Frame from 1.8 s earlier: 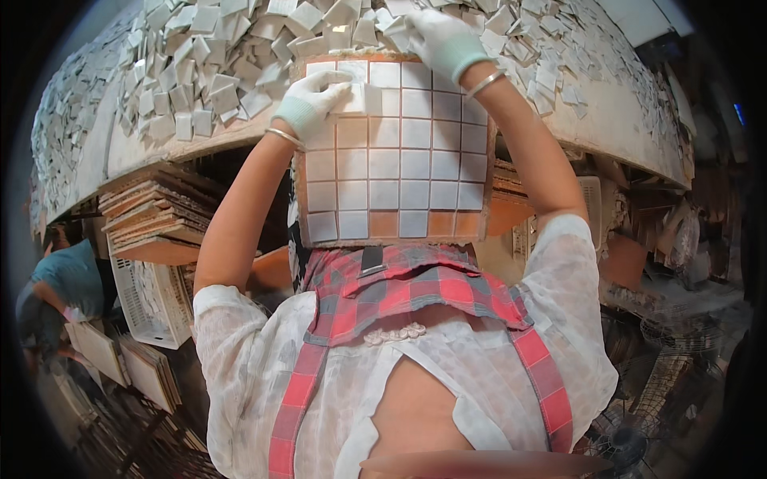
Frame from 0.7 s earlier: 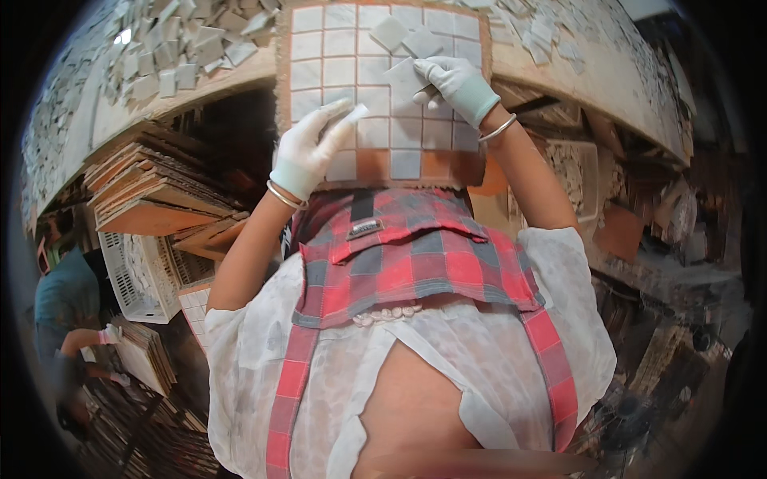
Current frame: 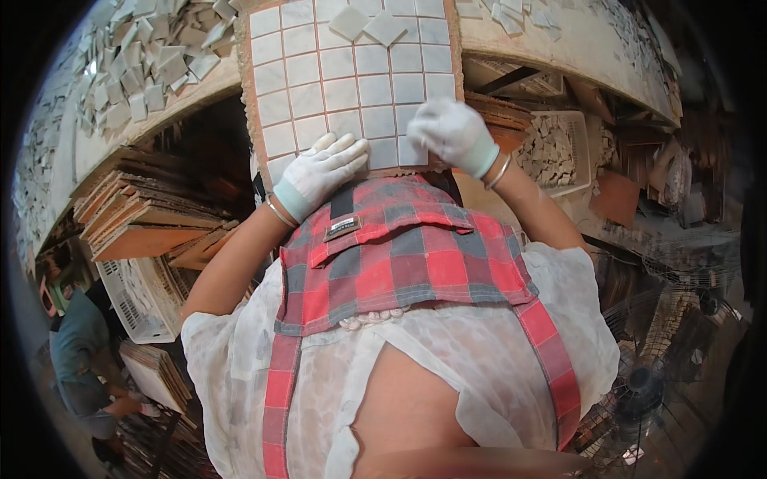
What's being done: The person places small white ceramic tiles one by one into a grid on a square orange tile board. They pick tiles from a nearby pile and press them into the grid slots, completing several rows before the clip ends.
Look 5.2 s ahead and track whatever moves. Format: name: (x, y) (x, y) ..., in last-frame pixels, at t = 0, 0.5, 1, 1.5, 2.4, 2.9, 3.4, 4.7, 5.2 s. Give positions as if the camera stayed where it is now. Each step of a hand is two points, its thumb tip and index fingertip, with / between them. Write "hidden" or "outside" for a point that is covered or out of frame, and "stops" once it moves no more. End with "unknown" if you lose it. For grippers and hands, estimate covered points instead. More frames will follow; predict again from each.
small white square tile: (385, 29) (423, 78) (439, 147) stops
left hand: (347, 177)/(365, 153) (331, 88)/(332, 69) (356, 34)/(355, 0) (354, 41)/(349, 8) (420, 38)/(419, 5) (315, 33)/outside (337, 19)/outside (315, 115)/(298, 69) (319, 177)/(309, 133)
right hand: (412, 136)/(410, 125) (427, 91)/(431, 72) (444, 163)/(444, 155) (419, 165)/(419, 154) outside (378, 55)/(395, 14) (367, 86)/(380, 39) (458, 138)/(459, 135) (455, 163)/(458, 154)

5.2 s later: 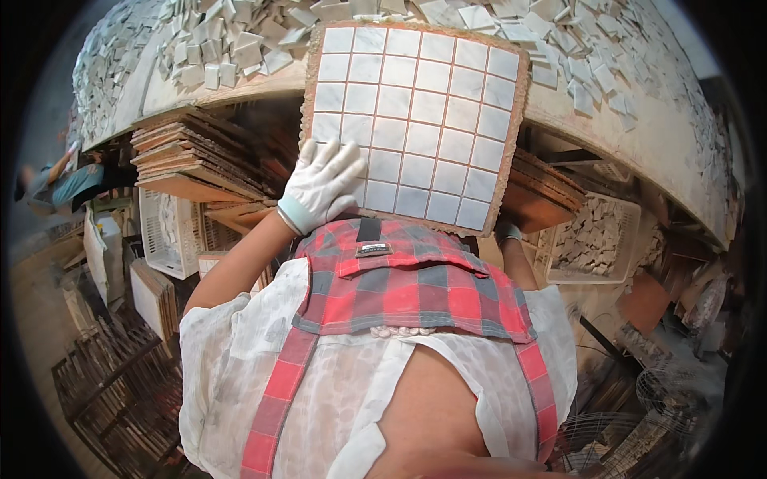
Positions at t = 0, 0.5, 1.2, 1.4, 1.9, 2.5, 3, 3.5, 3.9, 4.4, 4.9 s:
orange grid tile board: hidden (610, 284) (667, 132) (404, 121) (425, 119) (415, 128) stops
small white square tile: hidden hidden hidden hidden hidden hidden hidden (400, 39) (374, 61) (355, 72) (352, 90)
left hand: (353, 199)/(357, 156) (326, 176)/(317, 121) (341, 175)/(312, 132) (295, 142)/(293, 116) (302, 154)/(302, 130) (318, 25)/(326, 15) (342, 13)/(341, 4) (388, 27)/(397, 14) (357, 58)/(367, 35) (341, 68)/(345, 58) (351, 105)/(345, 79)
right hand: (499, 219)/(505, 212) (620, 308)/(626, 303) (669, 226)/(695, 183) (507, 211)/(477, 172) (499, 188)/(482, 171) (428, 14)/(433, 1) (440, 1)/outside (578, 57)/(598, 51) (567, 48)/(576, 29) (560, 36)/(560, 21) (456, 146)/(441, 130)

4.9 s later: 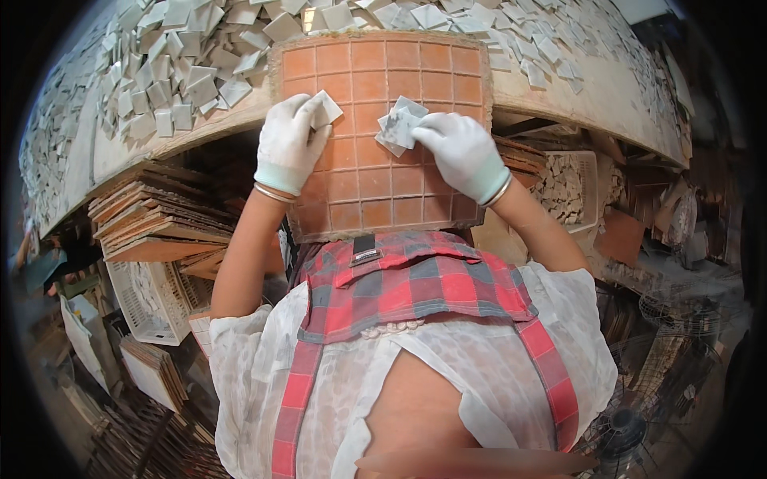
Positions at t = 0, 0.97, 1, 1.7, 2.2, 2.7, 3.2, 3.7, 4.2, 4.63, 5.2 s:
small white square tile: (325, 109) (301, 91) stops
small gray-white square tile: (407, 114) (410, 112) (410, 112) (470, 84) stops
small white square tile: (397, 128) (396, 128) (396, 128) (345, 110) (353, 116) (301, 160) stops
small gray-white square tile: (391, 141) (396, 141) (396, 141) (396, 141) (396, 141) (395, 129) (438, 127) (436, 147) stops
left hand: (322, 124)/(314, 98) (357, 123)/(352, 92) (379, 133)/(374, 95) (323, 103)/(354, 102) (316, 101)/(364, 101) (301, 171)/(296, 146) (307, 174)/(319, 148) (311, 170)/(313, 149) (310, 158)/(313, 133) outside (292, 14)/(329, 10)
right hand: (435, 144)/(420, 132) (549, 135)/(561, 132) (537, 128)/(549, 118) (475, 96)/(484, 83) (464, 103)/(468, 93) (396, 135)/(401, 123) (455, 116)/(441, 123) (446, 166)/(442, 151) (444, 146)/(439, 134) (360, 16)/outside outside

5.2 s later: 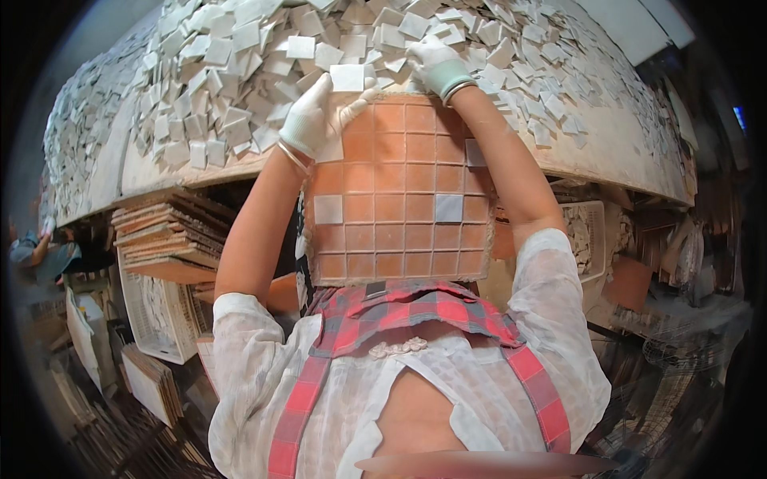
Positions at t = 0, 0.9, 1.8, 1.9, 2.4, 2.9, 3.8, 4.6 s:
small white square tile: (348, 78) (332, 141) (330, 113) (330, 112) (326, 119) stops
small white square tile: hidden (386, 117) (357, 118) stops
left hand: (324, 71)/(356, 69) (338, 159)/(327, 128) (325, 127)/(329, 103) (323, 124)/(329, 104) (342, 142)/(308, 108) (355, 152)/(336, 111) (328, 72)/(339, 51) (322, 103)/(323, 88)
right hand: (410, 58)/(409, 49) (383, 129)/(389, 105) (370, 123)/(372, 120) (372, 123)/(373, 121) (370, 130)/(365, 127) (370, 76)/(371, 61) (376, 59)/(375, 46) (365, 48)/(373, 39)

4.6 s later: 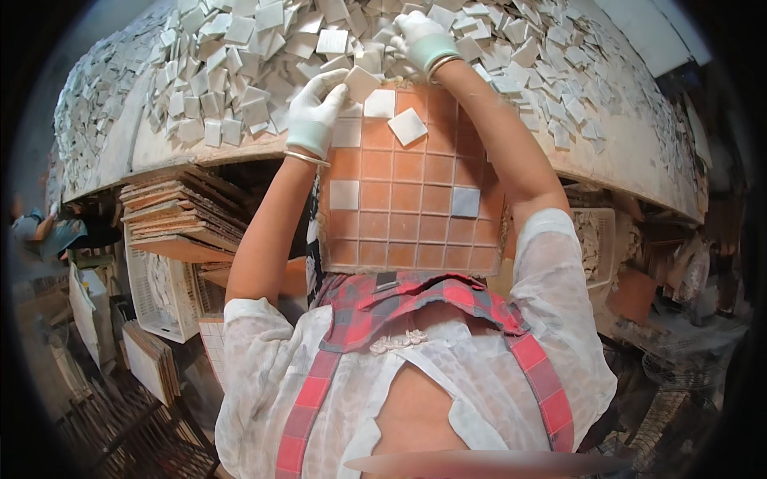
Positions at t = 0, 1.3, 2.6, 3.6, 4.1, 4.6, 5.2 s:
small white square tile: (407, 126) (424, 99) (413, 105) stops
small white square tile: (361, 84) (376, 121) (378, 133) stops
small white square tile: hidden hidden hidden (393, 97) (412, 127) (408, 132) (403, 137)
small white square tile: hidden hidden hidden (460, 49) (492, 67) (469, 111) (479, 120)
left hand: (344, 88)/(346, 73) (372, 126)/(369, 118) (405, 65)/(407, 51) (387, 110)/(391, 77) (408, 145)/(415, 127) (413, 157)/(429, 127) (422, 100)/(425, 88)
right hand: (389, 36)/(398, 27) (431, 83)/(427, 90) (463, 93)/(460, 86) (457, 67)/(468, 52) (490, 74)/(492, 62) (484, 107)/(473, 90) (479, 131)/(489, 120)

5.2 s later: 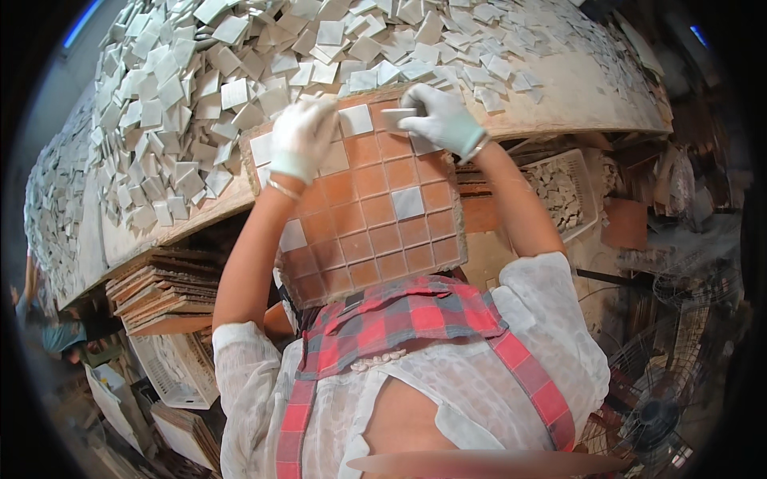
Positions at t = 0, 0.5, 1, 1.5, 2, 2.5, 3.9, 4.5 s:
small white square tile: hidden hidden (352, 144) (370, 145) (368, 149) (360, 153) hidden hidden
small white square tile: hidden hidden (407, 61) (386, 113) stops
small gray-veined white tile: hidden hidden hidden hidden (418, 52) (436, 97) (416, 108) (416, 108)
left hand: (334, 118)/(334, 105) (360, 85)/(362, 70) (352, 164)/(356, 159) (368, 159)/(365, 145) (359, 160)/(358, 149) (348, 76)/(352, 60) (372, 161)/(378, 155) (389, 154)/(392, 148)
right hand: (400, 128)/(408, 112) (457, 73)/(453, 61) (413, 52)/(407, 46) (388, 79)/(387, 73) (397, 53)/(403, 60) (449, 78)/(441, 83) (429, 70)/(443, 67) (416, 57)/(432, 47)

